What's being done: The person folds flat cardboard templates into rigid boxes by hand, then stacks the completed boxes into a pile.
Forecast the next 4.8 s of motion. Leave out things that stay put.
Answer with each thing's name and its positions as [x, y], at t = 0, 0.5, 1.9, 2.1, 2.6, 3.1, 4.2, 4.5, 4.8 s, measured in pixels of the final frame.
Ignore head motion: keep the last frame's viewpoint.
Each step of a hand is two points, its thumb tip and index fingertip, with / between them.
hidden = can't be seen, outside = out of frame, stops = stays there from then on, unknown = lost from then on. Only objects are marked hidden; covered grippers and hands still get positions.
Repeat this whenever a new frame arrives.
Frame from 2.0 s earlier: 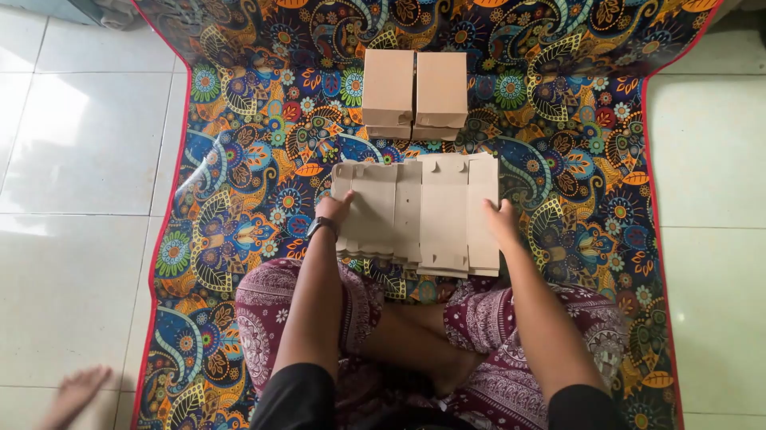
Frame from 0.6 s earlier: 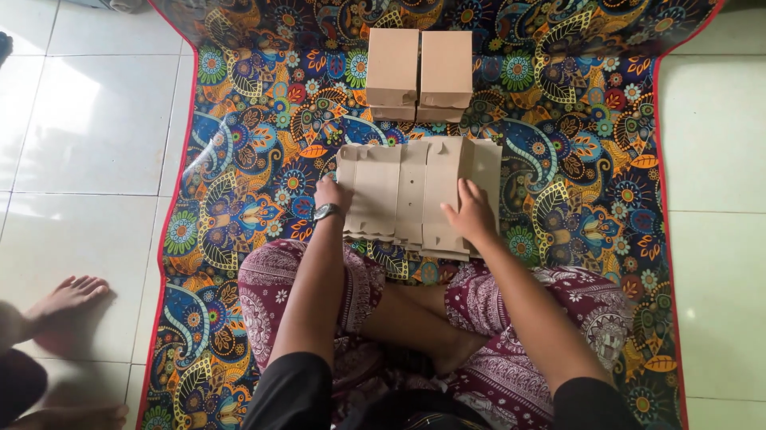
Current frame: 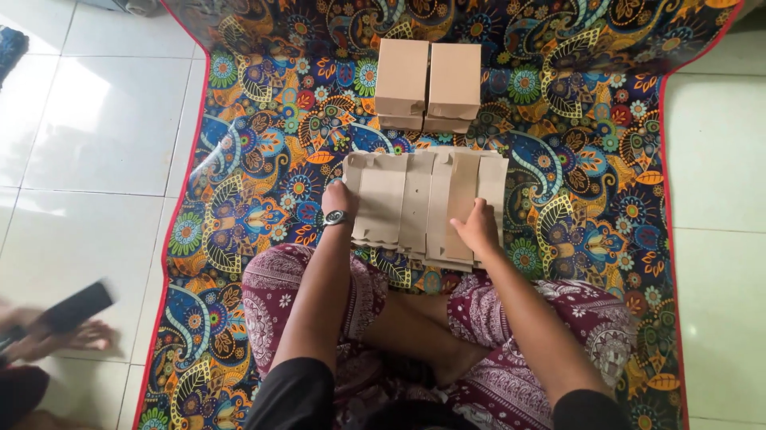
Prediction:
brown cardboard box template: [413, 203] [417, 199] [421, 199] [418, 201] [421, 187] [418, 195] [421, 199] [421, 197] [402, 193]
left hand: [354, 198]/[342, 191] [354, 192]/[345, 187] [378, 171]/[376, 173] [371, 188]/[380, 176] [365, 165]/[360, 161] [370, 177]/[366, 172] [376, 182]/[369, 174] [383, 191]/[376, 180] [381, 183]/[378, 179]
right hand: [452, 220]/[476, 201] [465, 211]/[478, 205] [462, 211]/[474, 204] [463, 211]/[475, 204] [469, 206]/[473, 198] [463, 212]/[473, 207] [472, 215]/[475, 201] [470, 212]/[472, 197] [414, 201]/[419, 181]

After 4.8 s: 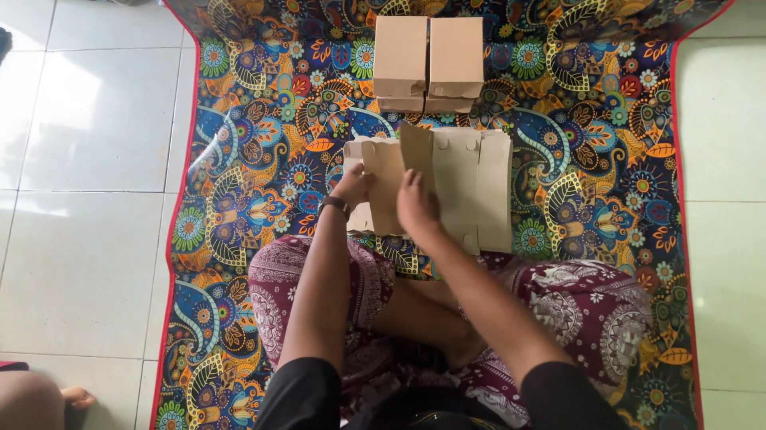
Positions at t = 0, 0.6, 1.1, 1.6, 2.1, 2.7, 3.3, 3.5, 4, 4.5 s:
brown cardboard box template: [399, 185] [399, 192] [395, 193] [408, 187] [428, 194] [433, 191] [433, 191] [436, 186] [423, 173] [420, 184]
left hand: [376, 175]/[373, 170] [365, 169]/[367, 173] [362, 167]/[364, 175] [374, 168]/[367, 157] [391, 175]/[387, 158] [438, 189]/[430, 153] [457, 176]/[431, 149] [420, 183]/[397, 159] [391, 123]/[409, 83] [381, 214]/[360, 212]
right hand: [411, 194]/[415, 172] [402, 200]/[419, 170] [412, 229]/[420, 216] [445, 193]/[446, 173] [449, 208]/[465, 198] [457, 212]/[466, 200] [459, 204]/[461, 195] [459, 195]/[464, 184] [420, 236]/[421, 231] [460, 211]/[475, 215]

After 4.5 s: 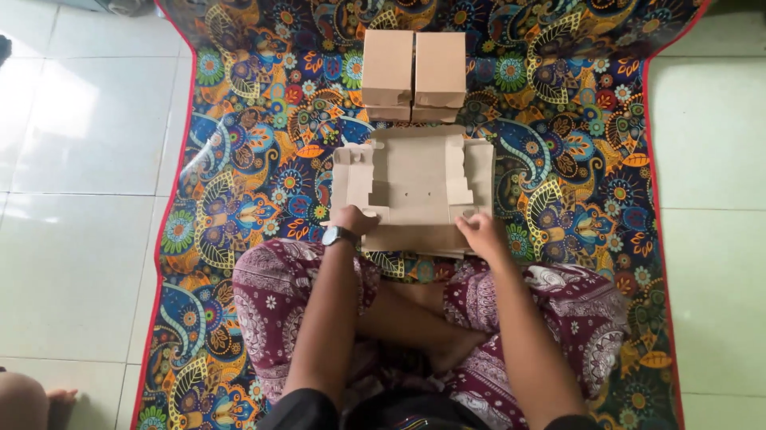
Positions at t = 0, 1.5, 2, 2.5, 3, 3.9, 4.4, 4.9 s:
brown cardboard box template: [416, 192] [419, 178] [421, 182] [422, 184] [414, 193] [417, 202] [415, 249] [421, 244]
left hand: [379, 221]/[358, 220] [408, 249]/[407, 244] [381, 207]/[366, 204] [415, 223]/[411, 220] [384, 226]/[380, 228] [402, 202]/[403, 202] [383, 203]/[371, 214] [401, 197]/[405, 192]
right hand: [455, 217]/[470, 222] [422, 261]/[430, 230] [466, 212]/[476, 206] [425, 224]/[430, 219] [462, 209]/[471, 211] [431, 208]/[433, 206] [464, 214]/[474, 207] [444, 217]/[444, 195]

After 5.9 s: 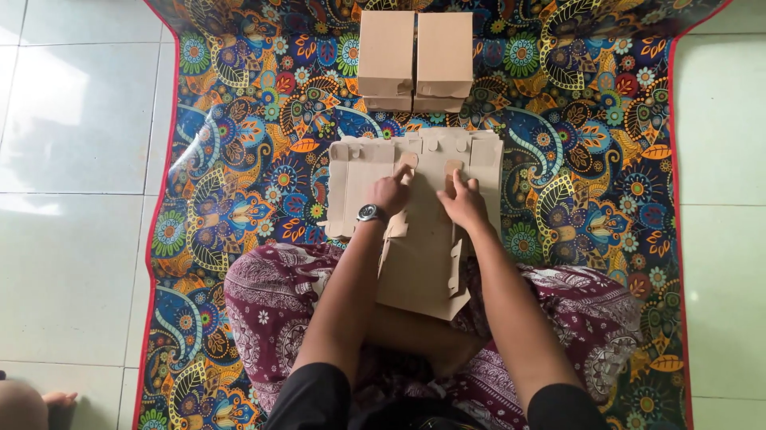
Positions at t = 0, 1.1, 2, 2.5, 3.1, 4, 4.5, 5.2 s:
brown cardboard box template: [424, 239] [433, 195] [445, 176] stops
left hand: [403, 186]/[411, 173] [395, 239]/[390, 231] [409, 227]/[409, 227] [410, 226]/[407, 229] [413, 224]/[412, 228] [412, 227]/[412, 233] [409, 227]/[407, 232] [422, 226]/[409, 229]
right hand: [441, 195]/[456, 172] [399, 282]/[405, 262] [420, 229]/[421, 219] [421, 225]/[421, 220] [421, 223]/[422, 220] [424, 230]/[420, 219] [419, 232]/[417, 222] [420, 234]/[413, 225]

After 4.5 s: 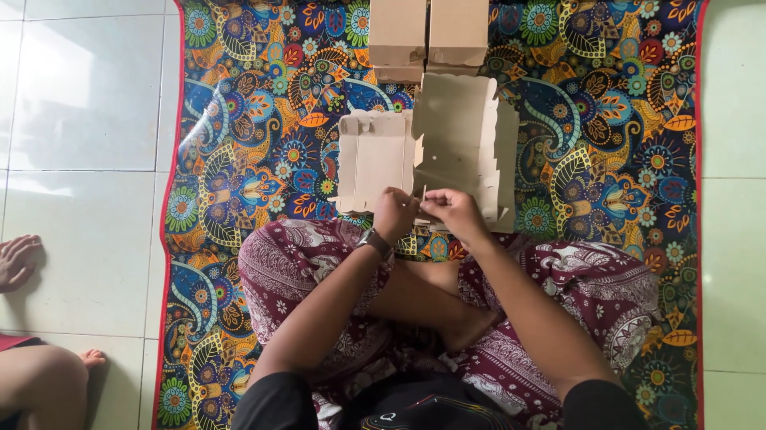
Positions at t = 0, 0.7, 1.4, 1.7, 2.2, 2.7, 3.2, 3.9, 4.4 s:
brown cardboard box template: [454, 153] [455, 154] [445, 151] [435, 153] [434, 145] [427, 141] [425, 144] [438, 157] [467, 163]
left hand: [416, 202]/[414, 207] [429, 201]/[416, 204] [395, 197]/[397, 155] [448, 211]/[433, 190] [432, 207]/[430, 210] [433, 198]/[436, 195] [436, 207]/[442, 196] [408, 177]/[392, 169] [449, 221]/[451, 199]
right hand: [427, 207]/[425, 197] [427, 209]/[420, 200] [472, 192]/[495, 179] [457, 205]/[468, 215] [471, 186]/[473, 196] [447, 203]/[454, 193] [438, 203]/[447, 193] [474, 205]/[475, 193] [482, 159]/[487, 153]

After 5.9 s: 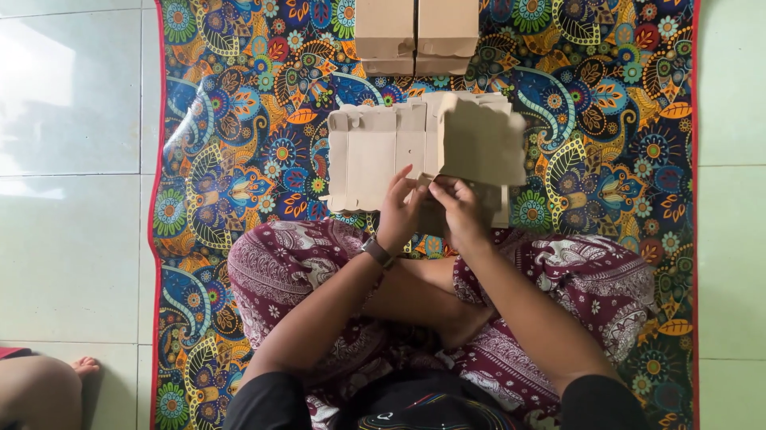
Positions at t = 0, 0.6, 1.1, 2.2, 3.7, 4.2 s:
brown cardboard box template: [469, 165] [437, 149] [432, 154] [402, 170] [408, 177] [414, 185]
left hand: [423, 187]/[424, 189] [408, 172]/[412, 169] [408, 167]/[382, 163] [438, 192]/[436, 179] [404, 169]/[399, 149] [412, 168]/[414, 159]
right hand: [428, 183]/[429, 179] [433, 200]/[430, 188] [445, 180]/[479, 159] [446, 186]/[447, 208] [459, 171]/[466, 156] [446, 181]/[445, 186]

